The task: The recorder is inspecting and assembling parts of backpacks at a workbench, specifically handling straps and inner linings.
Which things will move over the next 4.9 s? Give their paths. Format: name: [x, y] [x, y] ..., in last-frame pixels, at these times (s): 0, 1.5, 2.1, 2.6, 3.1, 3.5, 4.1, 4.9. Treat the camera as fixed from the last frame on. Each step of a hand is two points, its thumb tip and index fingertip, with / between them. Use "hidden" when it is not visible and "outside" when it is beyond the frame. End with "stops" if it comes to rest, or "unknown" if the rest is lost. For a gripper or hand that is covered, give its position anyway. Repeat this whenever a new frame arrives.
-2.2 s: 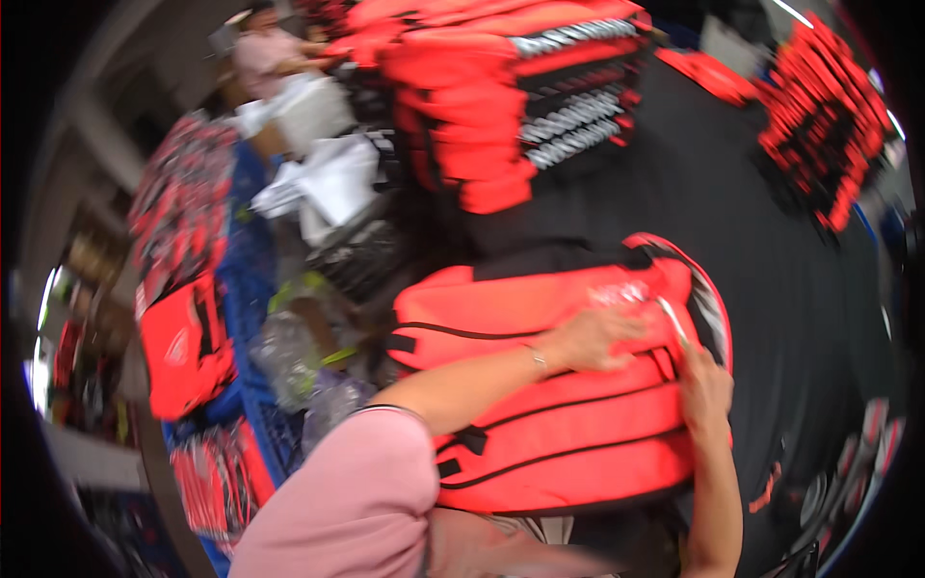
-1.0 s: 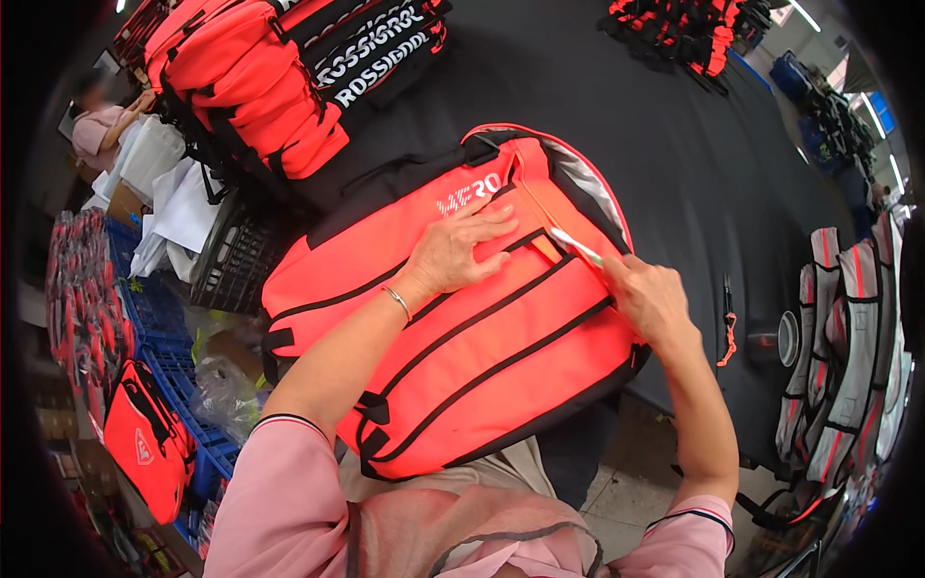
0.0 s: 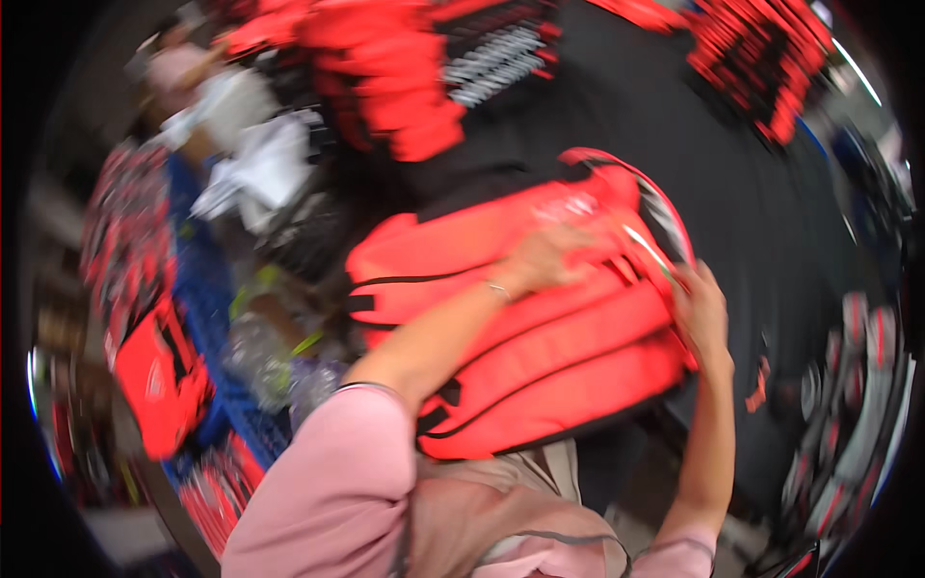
neon red HERO backpack: [523, 318] [533, 313] [548, 323] [562, 324] [547, 317] [543, 316] [526, 312] [596, 318]
white and green toothbrush: [653, 251] [705, 326] [753, 420] [771, 469] [780, 457] stops
left hand: [582, 272]/[593, 242] [592, 272]/[604, 243] [593, 279]/[603, 247] [578, 266]/[593, 239] [584, 268]/[594, 239] [592, 265]/[599, 239] [398, 261]/[377, 235] [489, 275]/[473, 262]
right hand: [675, 281]/[675, 272] [725, 352]/[725, 342] [717, 518]/[725, 514] [755, 482]/[764, 478] [765, 405]/[789, 390] [528, 374]/[554, 327] [631, 428]/[633, 421] [762, 365]/[783, 339]

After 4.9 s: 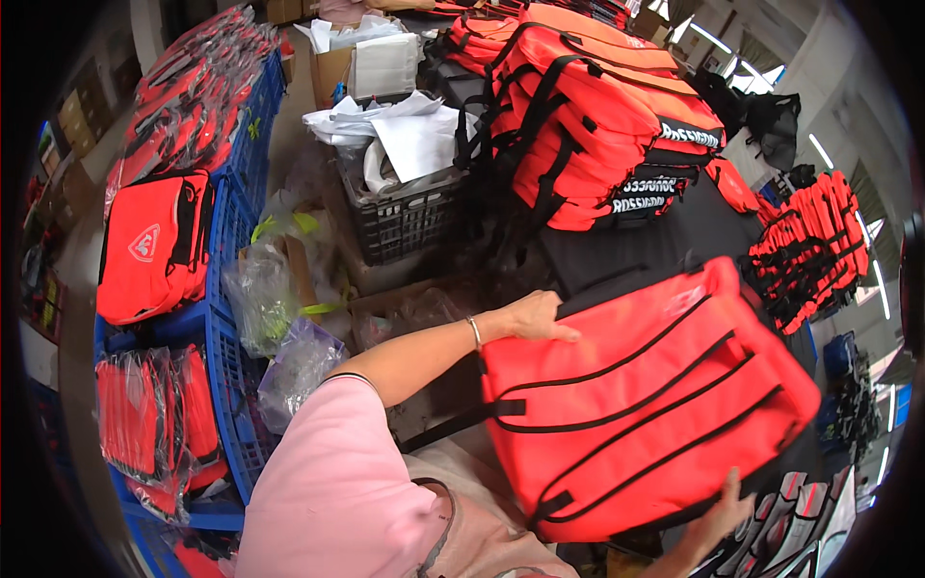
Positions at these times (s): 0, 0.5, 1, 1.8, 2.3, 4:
neon red HERO backpack: [643, 405] [763, 318] [604, 387] [678, 395] [809, 131] [632, 77]
left hand: [578, 342]/[558, 325] [693, 276]/[660, 267] [519, 300]/[492, 254] [646, 326]/[653, 312] outside [369, 262]/[370, 251]
right hand: [737, 469]/[751, 460] [836, 464]/[828, 454] [645, 486]/[645, 486] [732, 481]/[741, 469] [900, 262]/[893, 249] [766, 545]/[768, 542]

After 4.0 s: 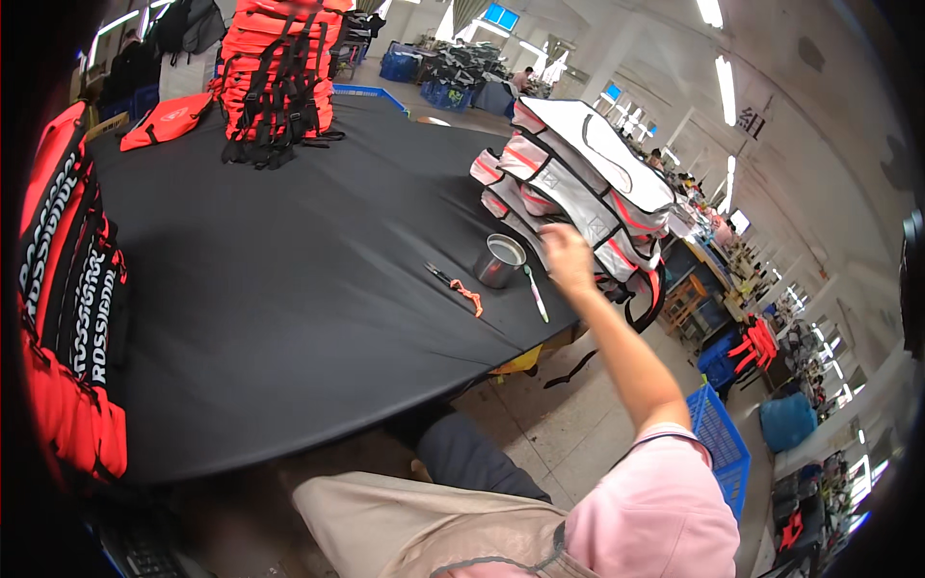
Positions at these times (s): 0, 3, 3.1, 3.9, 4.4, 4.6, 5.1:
pale pink patterned bag: [600, 156] [217, 330] [216, 331] [222, 370] [239, 323] [238, 319] [228, 355]
left hand: outside outside/[343, 573] [344, 573]/[340, 568] [286, 538]/[266, 531] [350, 385]/[313, 357] [333, 364]/[312, 362] [291, 381]/[282, 392]
right hand: [546, 236]/[542, 232] [278, 347]/[276, 327] [273, 351]/[271, 331] [431, 356]/[424, 346] [443, 382]/[435, 377] [462, 384]/[454, 380] [446, 399]/[437, 397]

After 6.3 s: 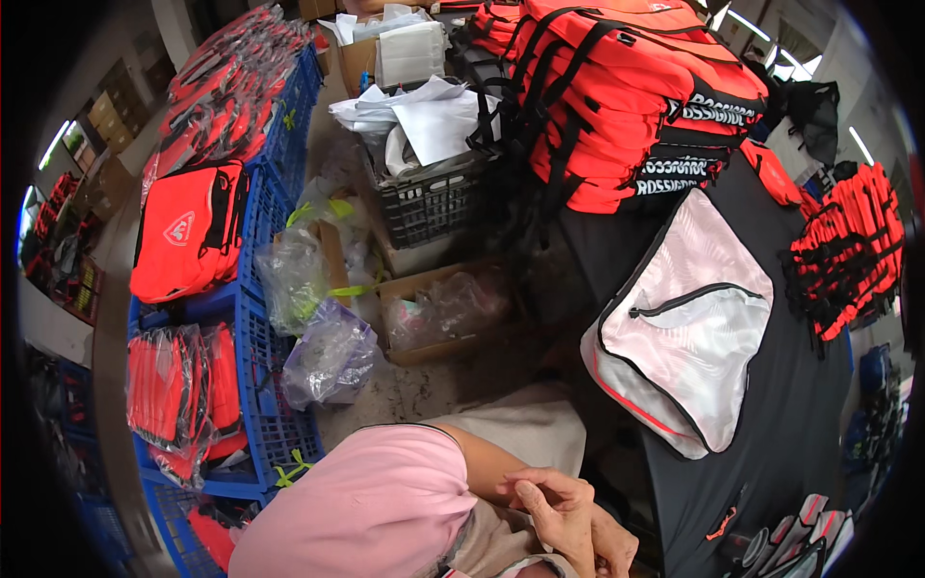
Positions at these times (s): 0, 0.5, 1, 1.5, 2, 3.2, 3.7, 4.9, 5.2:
pale pink patterned bag: [685, 321] [685, 321] [685, 321] [694, 325] [735, 329] [649, 282] [674, 346] [673, 338] [673, 338]
left hand: [628, 544]/[609, 549] [629, 528]/[613, 530] [671, 472]/[660, 459] [663, 424]/[672, 402] [753, 364]/[734, 358] [541, 261]/[554, 270] [579, 338]/[589, 343] [562, 439]/[559, 453] [567, 438]/[562, 457]
right hand: [519, 482]/[509, 475] [520, 482]/[510, 475] outside outside outside [676, 509]/[668, 502] [728, 517]/[734, 512] [714, 504]/[715, 506] [732, 501]/[733, 501]

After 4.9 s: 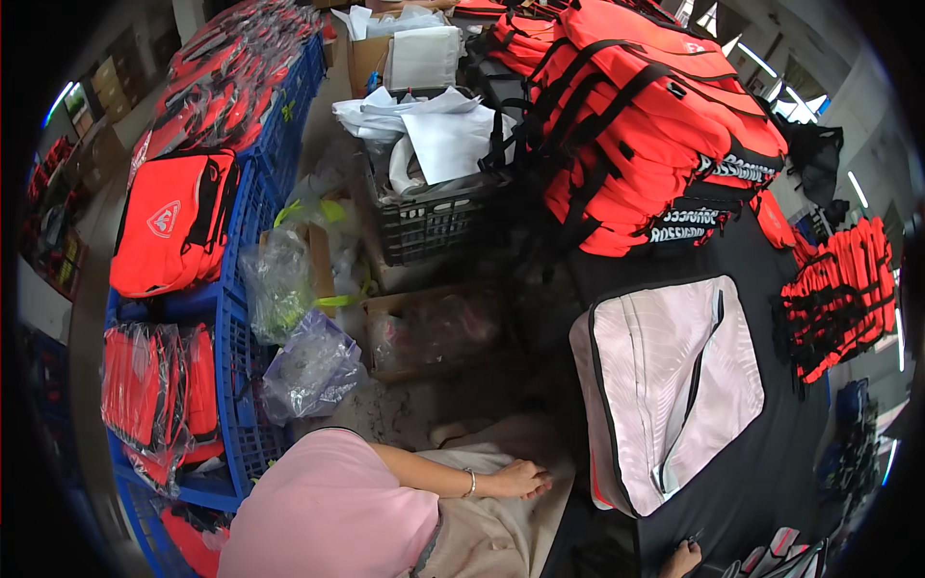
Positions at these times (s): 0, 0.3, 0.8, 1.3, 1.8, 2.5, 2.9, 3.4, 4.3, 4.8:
thread snips with orange cord: [692, 542] [711, 542] [704, 519] [657, 565] outside outside [625, 577] [639, 565] [641, 542] [655, 450]
left hand: [550, 474]/[545, 487] [554, 474]/[548, 491] [552, 472]/[555, 472] [553, 479]/[558, 466] [555, 479]/[561, 467] [564, 498]/[568, 497] [564, 495]/[567, 499] [564, 484]/[556, 493] [589, 474]/[593, 463] [598, 474]/[601, 449]
right hand: [688, 537]/[689, 539] [707, 537]/[708, 537] [710, 513]/[706, 505] [679, 552]/[673, 549] outside [648, 574]/outside [648, 567]/[638, 572] [661, 552]/[649, 562] [654, 528]/[644, 536] [655, 456]/[666, 458]

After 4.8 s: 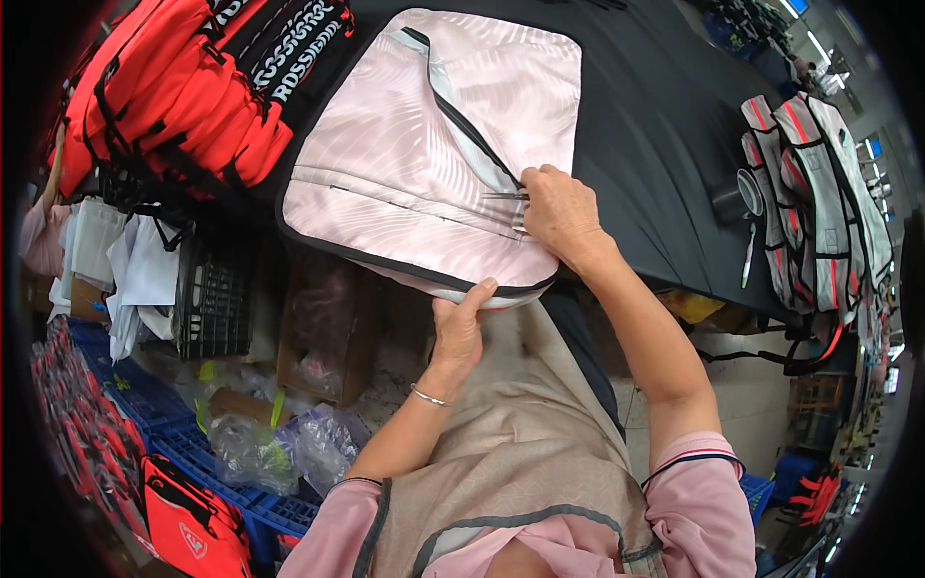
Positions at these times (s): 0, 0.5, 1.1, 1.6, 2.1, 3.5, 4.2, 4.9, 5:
pale pink patterned bag: [437, 156] [447, 199] [438, 184] [424, 151] [420, 153] [494, 187] [475, 240] [480, 247] [480, 247]
thread snips with orange cord: [515, 197] [562, 225] [505, 302] [432, 248] [430, 195] [474, 211] [532, 291] [469, 391] [470, 362]
left hand: [492, 284]/[474, 257] [433, 339]/[435, 303] [474, 336]/[453, 279] [422, 262]/[425, 249] [417, 248]/[444, 260] [427, 278]/[384, 251] [372, 313]/[356, 298] [385, 295]/[388, 280] [379, 304]/[384, 289]
right hand: [519, 201]/[534, 189] [535, 239]/[539, 235] [504, 311]/[481, 284] [435, 257]/[432, 234] [432, 219]/[432, 200] [500, 203]/[475, 197] [517, 284]/[505, 277] [466, 383]/[451, 367] [458, 370]/[445, 347]

